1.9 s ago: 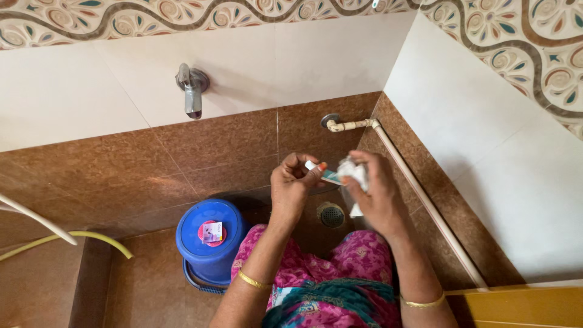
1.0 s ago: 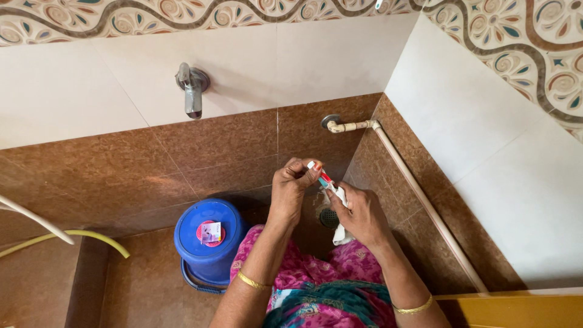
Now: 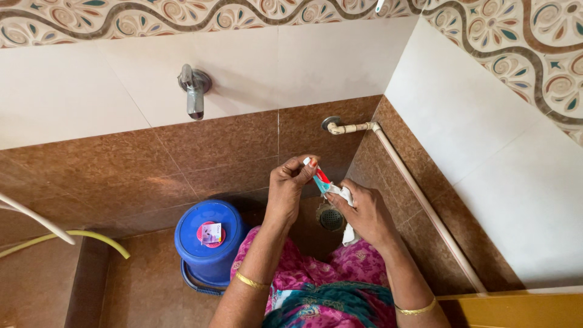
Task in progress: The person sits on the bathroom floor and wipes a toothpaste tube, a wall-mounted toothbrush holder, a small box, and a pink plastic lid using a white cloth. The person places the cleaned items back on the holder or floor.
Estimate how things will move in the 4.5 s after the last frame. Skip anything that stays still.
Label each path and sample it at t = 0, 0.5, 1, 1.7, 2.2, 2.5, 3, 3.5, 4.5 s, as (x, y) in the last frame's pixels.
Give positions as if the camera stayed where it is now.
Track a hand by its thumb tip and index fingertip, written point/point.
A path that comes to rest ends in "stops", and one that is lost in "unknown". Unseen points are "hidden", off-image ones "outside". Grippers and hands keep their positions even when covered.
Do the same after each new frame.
teal, red and white toothpaste tube: (321, 178) (331, 197) (337, 183) (334, 184) (332, 184) (335, 179) (339, 185) (329, 190) (327, 190)
white cloth: (347, 208) (354, 199) (359, 194) (353, 187) (348, 194) (342, 197) (346, 205) (344, 204) (359, 221)
left hand: (314, 163)/(318, 160) (332, 175)/(335, 170) (343, 188)/(344, 183) (336, 182)/(338, 180) (334, 177)/(335, 175) (334, 174)/(333, 168) (337, 181)/(338, 168) (323, 172)/(324, 169) (317, 172)/(318, 167)
right hand: (331, 197)/(339, 196) (348, 180)/(343, 168) (359, 162)/(353, 182) (360, 166)/(352, 164) (350, 172)/(348, 170) (343, 175)/(337, 175) (342, 178)/(341, 174) (331, 191)/(334, 186) (348, 189)/(345, 195)

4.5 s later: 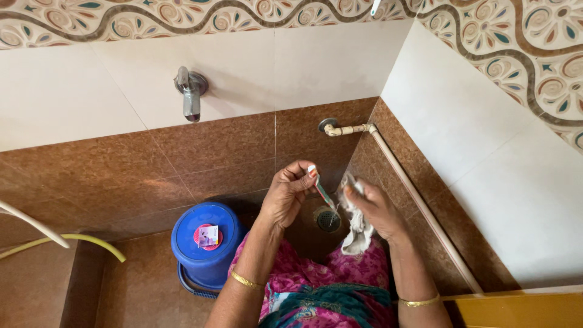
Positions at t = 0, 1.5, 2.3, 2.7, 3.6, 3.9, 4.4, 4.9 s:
teal, red and white toothpaste tube: (323, 190) (327, 180) (332, 176) (331, 178) (372, 129) (383, 86) outside outside
white cloth: (355, 221) (334, 199) (358, 181) (354, 192) (394, 119) (415, 80) outside outside
left hand: (314, 173)/(314, 168) (322, 169)/(317, 169) (319, 168)/(318, 156) (319, 169)/(320, 155) (369, 111)/(373, 102) (387, 65)/(389, 60) outside outside
right hand: (344, 190)/(341, 195) (333, 189)/(338, 181) (363, 176)/(356, 166) (349, 186)/(349, 177) (376, 117)/(375, 100) (400, 60)/(396, 50) outside outside

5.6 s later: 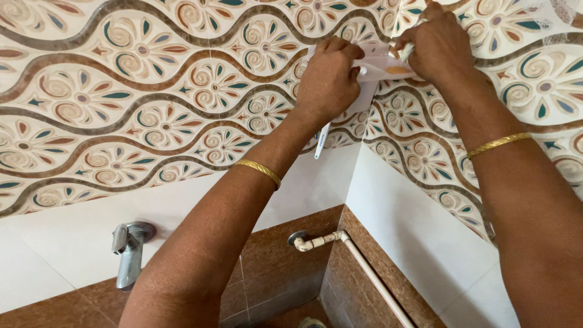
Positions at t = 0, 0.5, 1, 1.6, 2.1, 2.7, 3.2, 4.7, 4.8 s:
white cloth: (404, 52) (400, 69) (409, 66) (398, 57) (397, 33) (374, 64) (376, 62) (385, 57) (378, 55)
small flat orange oval piece: (396, 69) (389, 60) (382, 50) hidden hidden hidden hidden hidden hidden
left hand: (354, 72)/(359, 57) (355, 83)/(359, 66) (346, 87)/(357, 50) (349, 90)/(356, 48) (368, 89)/(344, 46) (316, 68)/(316, 47) (310, 66)/(322, 59) (326, 74)/(316, 56) (327, 76)/(315, 56)
right hand: (419, 55)/(400, 43) (382, 71)/(403, 67) (388, 43)/(399, 45) (377, 24)/(383, 46) (400, 10)/outside (381, 62)/(390, 71) (381, 61)/(374, 53) (399, 65)/(391, 58) (385, 60)/(379, 54)

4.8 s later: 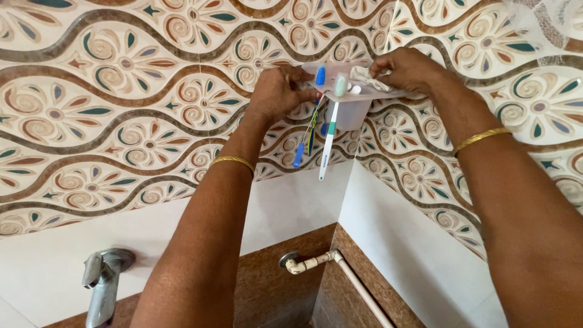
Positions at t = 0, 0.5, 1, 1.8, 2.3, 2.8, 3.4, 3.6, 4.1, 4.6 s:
white cloth: (368, 77) (368, 77) (360, 77) (322, 65) (335, 70) (370, 81) (357, 70) (366, 72) (372, 78) (412, 98)
right hand: (375, 83)/(369, 77) (385, 88)/(369, 74) (372, 83)/(364, 74) (333, 70)/(329, 64) (345, 72)/(336, 67) (367, 90)/(384, 93) (359, 73)/(366, 74) (369, 81)/(372, 79) (380, 81)/(380, 78) (415, 81)/(422, 99)

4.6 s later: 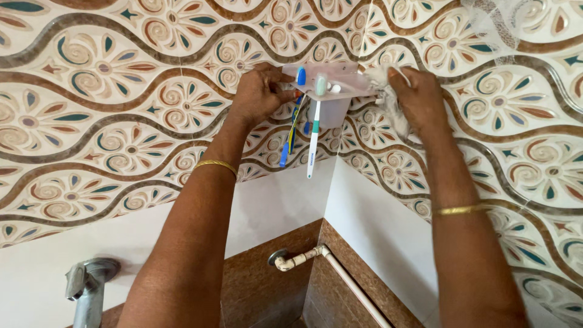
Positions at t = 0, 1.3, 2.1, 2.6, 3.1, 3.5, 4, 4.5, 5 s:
white cloth: (388, 94) (380, 96) (325, 58) (354, 75) (332, 58) (359, 82) (335, 65) (362, 81) (291, 67)
left hand: (298, 98)/(292, 81) (300, 86)/(293, 84) (304, 93)/(288, 83) stops
right hand: (390, 77)/(398, 94) (403, 96)/(378, 87) (323, 66)/(324, 71) (358, 84)/(372, 97) (333, 75)/(330, 63) (357, 86)/(362, 81) (337, 80)/(331, 75) (370, 85)/(380, 96) (301, 65)/(296, 69)

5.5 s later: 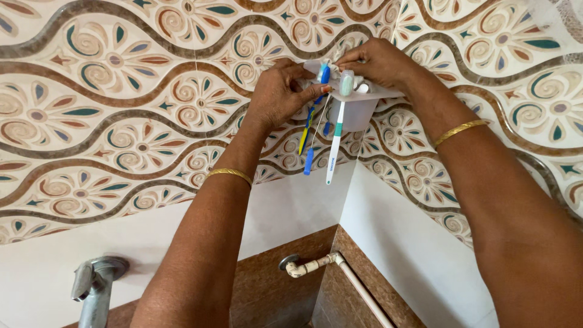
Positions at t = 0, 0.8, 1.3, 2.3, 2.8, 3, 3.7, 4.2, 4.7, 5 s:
white cloth: (341, 60) (391, 84) (370, 62) (375, 60) (428, 83) (404, 137) (390, 111) (418, 122) (387, 46) (377, 73)
right hand: (344, 71)/(338, 66) (396, 88)/(403, 95) (368, 71)/(370, 76) (364, 73)/(369, 62) (430, 82)/(429, 95) (429, 111)/(410, 108) (407, 88)/(384, 76) (432, 93)/(416, 97) (371, 57)/(376, 40) (375, 81)/(380, 85)

